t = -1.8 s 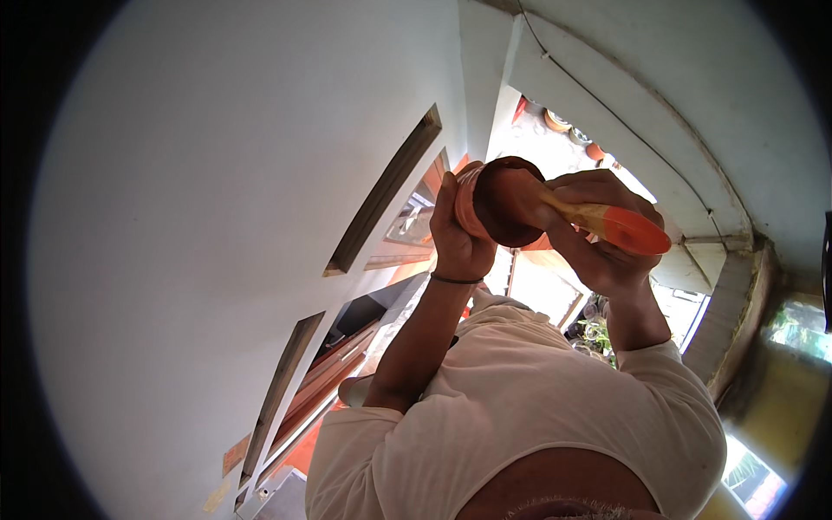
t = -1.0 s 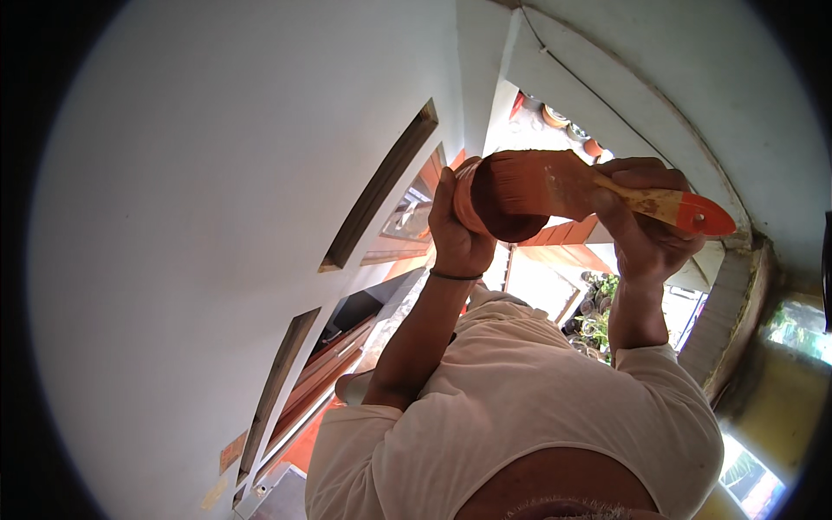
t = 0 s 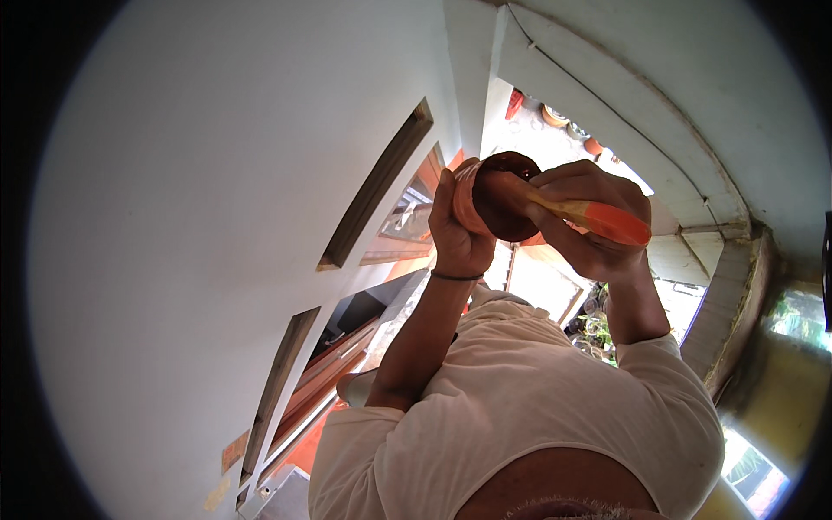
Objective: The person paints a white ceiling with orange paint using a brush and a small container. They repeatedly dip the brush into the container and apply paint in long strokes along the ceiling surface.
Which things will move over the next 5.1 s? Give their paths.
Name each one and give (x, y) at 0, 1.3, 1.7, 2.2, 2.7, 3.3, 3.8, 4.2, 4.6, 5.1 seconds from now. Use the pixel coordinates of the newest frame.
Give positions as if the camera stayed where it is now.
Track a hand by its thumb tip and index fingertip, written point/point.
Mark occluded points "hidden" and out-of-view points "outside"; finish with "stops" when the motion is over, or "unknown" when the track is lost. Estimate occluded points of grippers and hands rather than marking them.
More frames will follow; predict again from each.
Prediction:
orange-handled paintbrush: (554, 205) (599, 176) (586, 192) (599, 172) (604, 152) hidden hidden hidden hidden hidden
small paint container: (495, 198) (491, 197) (494, 190) (498, 183) (507, 172) (472, 188) (479, 182) (481, 185) (481, 188) (473, 188)
left hand: (432, 172)/(476, 160) (431, 172)/(468, 158) (434, 168)/(472, 154) (439, 162)/(474, 145) (468, 144)/(509, 137) (463, 168)/(498, 169) (466, 157)/(502, 156) (472, 163)/(507, 160) (472, 168)/(505, 164) (462, 170)/(500, 163)
right hand: (533, 210)/(541, 192) (591, 183)/(610, 158) (572, 200)/(589, 176) (619, 158)/(623, 162) (636, 150)/(618, 149) unknown

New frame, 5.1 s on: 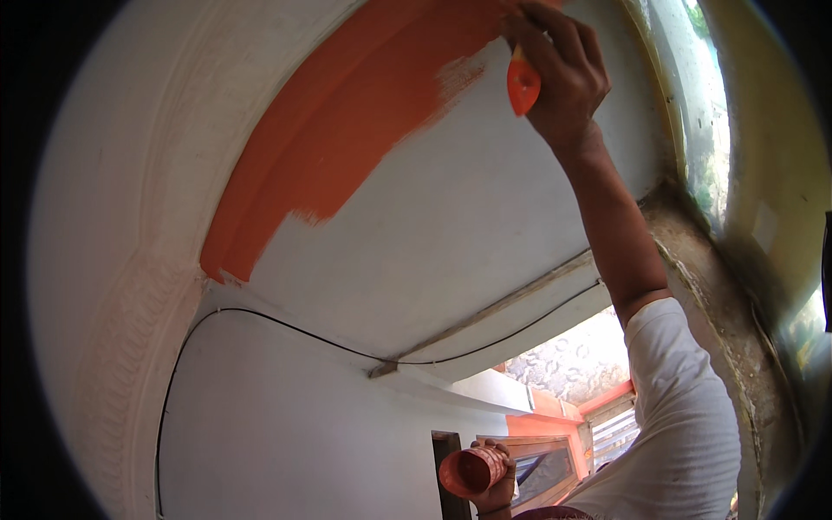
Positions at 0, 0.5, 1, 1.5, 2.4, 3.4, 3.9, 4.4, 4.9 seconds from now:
orange-handled paintbrush: (519, 55) (519, 46) (552, 21) outside (518, 81) (303, 224) (275, 295) (245, 260) (244, 282)
small paint container: (472, 471) (474, 470) (477, 471) (486, 464) (485, 465) (482, 488) (479, 508) stops
left hand: (457, 468)/(473, 446) (459, 465)/(475, 444) (460, 467)/(476, 446) (469, 458)/(485, 436) (468, 463)/(484, 438) (462, 486)/(475, 464) (456, 513)/(465, 488) (457, 517)/(462, 490) (450, 517)/(456, 490)
right hand: (506, 37)/(505, 21) (511, 28)/(500, 7) (551, 2)/outside outside (500, 57)/(493, 44) (309, 209)/(299, 212) (273, 302)/(262, 298) (236, 269)/(238, 263) (238, 290)/(232, 284)

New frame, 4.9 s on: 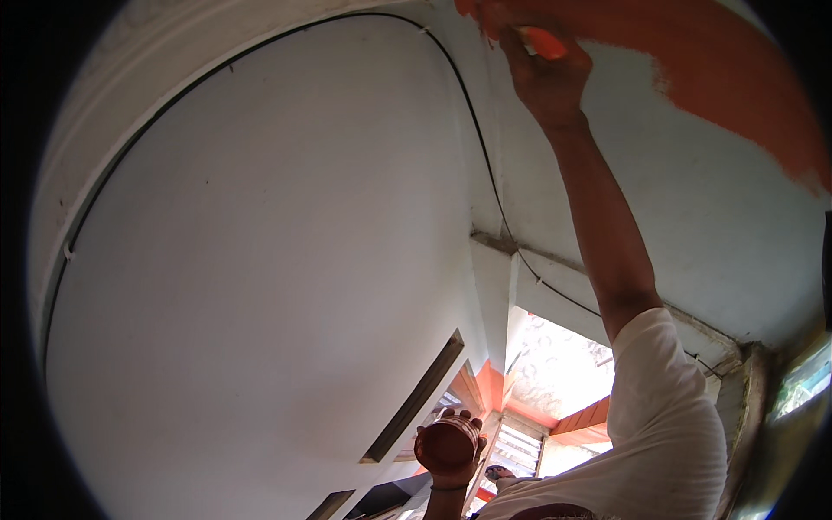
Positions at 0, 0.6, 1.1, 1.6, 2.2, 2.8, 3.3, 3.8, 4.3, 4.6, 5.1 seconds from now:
orange-handled paintbrush: (523, 32) (493, 38) (498, 10) (551, 47) (494, 2) (549, 60) (517, 27) (531, 12) (566, 28) (769, 150) (575, 81)
small paint container: (447, 443) (440, 446) (433, 447) (427, 453) (421, 449) (423, 453) (421, 456) (415, 460) stops
left hand: (414, 430)/(447, 410) (408, 433)/(441, 414) (403, 434)/(436, 414) (396, 439)/(428, 421) (388, 438)/(421, 416) (392, 441)/(424, 419) (388, 444)/(421, 422) (386, 449)/(415, 426) (394, 442)/(412, 422) stops
right hand: (501, 30)/(506, 18) (481, 31)/(480, 26) (476, 10)/(480, 1) (528, 36)/(537, 29) outside (531, 51)/(538, 44) (500, 13)/(506, 9) (513, 9)/(518, 12) (561, 22)/(566, 16) (754, 125)/(762, 123) (585, 74)/(581, 62)

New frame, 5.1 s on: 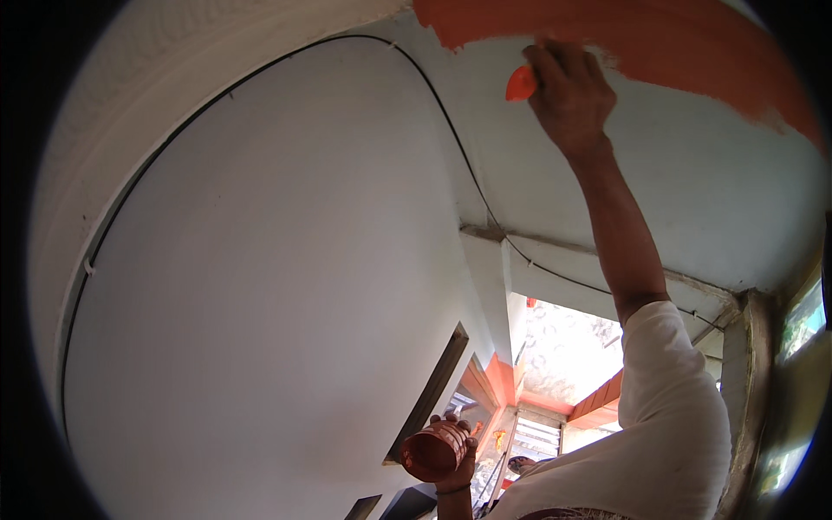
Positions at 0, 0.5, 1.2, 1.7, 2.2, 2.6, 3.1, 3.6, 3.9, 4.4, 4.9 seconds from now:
orange-handled paintbrush: (530, 73) (524, 72) (642, 101) (464, 81) (516, 65) (502, 102) (635, 104) (568, 94) (671, 97) hidden (782, 153)
small paint container: (434, 451) (436, 461) (435, 464) (429, 471) (429, 464) (437, 463) (443, 460) (441, 455) (454, 448) (465, 434) (471, 431)
left hand: (417, 441)/(432, 419) (412, 455)/(432, 430) (412, 459)/(430, 433) (407, 468)/(424, 442) (405, 460)/(424, 433) (412, 457)/(433, 430) (423, 451)/(444, 427) (426, 444)/(443, 422) (440, 436)/(459, 416) (455, 421)/(477, 404) (461, 416)/(485, 397)
right hand: (539, 64)/(532, 55) (501, 64)/(508, 54) (627, 81)/(629, 77) (451, 76)/(448, 68) (495, 59)/(500, 53) (481, 96)/(483, 87) (617, 90)/(622, 84) (579, 89)/(574, 84) (650, 86)/(658, 80) unknown

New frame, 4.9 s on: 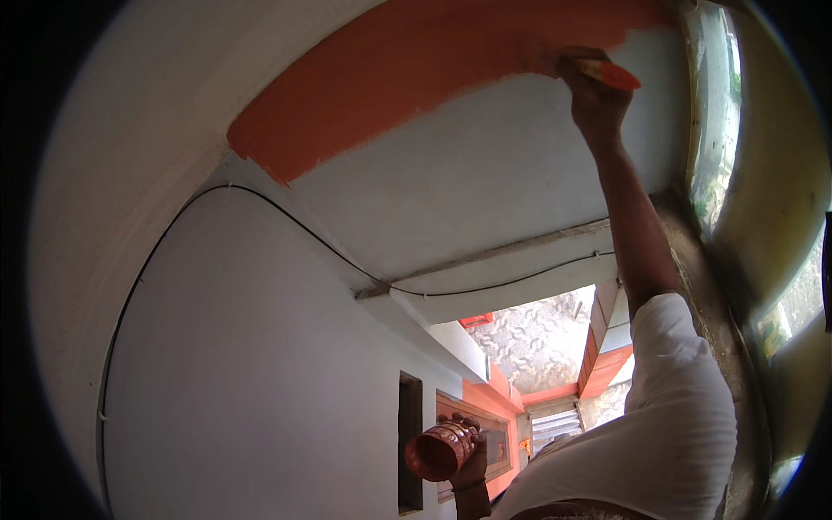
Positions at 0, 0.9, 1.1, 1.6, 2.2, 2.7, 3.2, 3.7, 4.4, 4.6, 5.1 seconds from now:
orange-handled paintbrush: (580, 65) (630, 65) (661, 52) (660, 36) (682, 45) (628, 66) (644, 94) (680, 84) (628, 80) (587, 99) (694, 72)
small paint container: (441, 451) (448, 443) (452, 442) (457, 435) (455, 435) (456, 430) (461, 437) (467, 437) (461, 431) stops
left hand: (426, 442)/(438, 418) (436, 432)/(450, 410) (440, 430)/(453, 408) (443, 425)/(459, 405) (441, 426)/(457, 405) (444, 421)/(463, 397) (447, 429)/(463, 407) (456, 427)/(471, 406) (450, 421)/(467, 398) stops
right hand: (560, 61)/(561, 54) (634, 49)/(633, 40) (653, 39)/(655, 34) (664, 27)/(660, 19) (670, 35)/(671, 26) (633, 52)/(632, 43) (633, 76)/(632, 68) (663, 73)/(664, 67) (623, 83)/(622, 72) (573, 92)/(577, 83) (675, 62)/(676, 56)

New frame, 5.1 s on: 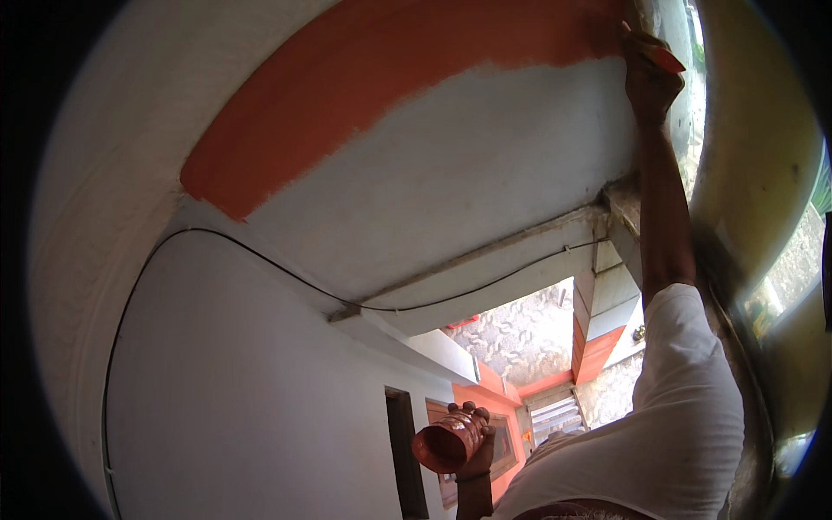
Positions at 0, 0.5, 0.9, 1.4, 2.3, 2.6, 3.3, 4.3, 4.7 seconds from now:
orange-handled paintbrush: (643, 47) (583, 72) (610, 59) (378, 171) (440, 132) (400, 154) (633, 61) (339, 200) (336, 190)
small paint container: (449, 441) (441, 450) (443, 445) (440, 455) (434, 472) (432, 463) (432, 463) (441, 476) (445, 481)
left hand: (434, 432)/(448, 409) (426, 442)/(439, 418) (430, 437)/(442, 416) (425, 445)/(436, 421) (419, 467)/(426, 443) (419, 453)/(427, 431) (419, 454)/(426, 432) (422, 469)/(426, 445) (426, 477)/(431, 452)
right hand: (622, 40)/(622, 33) (573, 57)/(571, 50) (590, 59)/(591, 48) (372, 169)/(367, 164) (444, 129)/(434, 125) (393, 159)/(390, 153) (625, 53)/(623, 47) (342, 196)/(331, 197) (328, 191)/(322, 188)

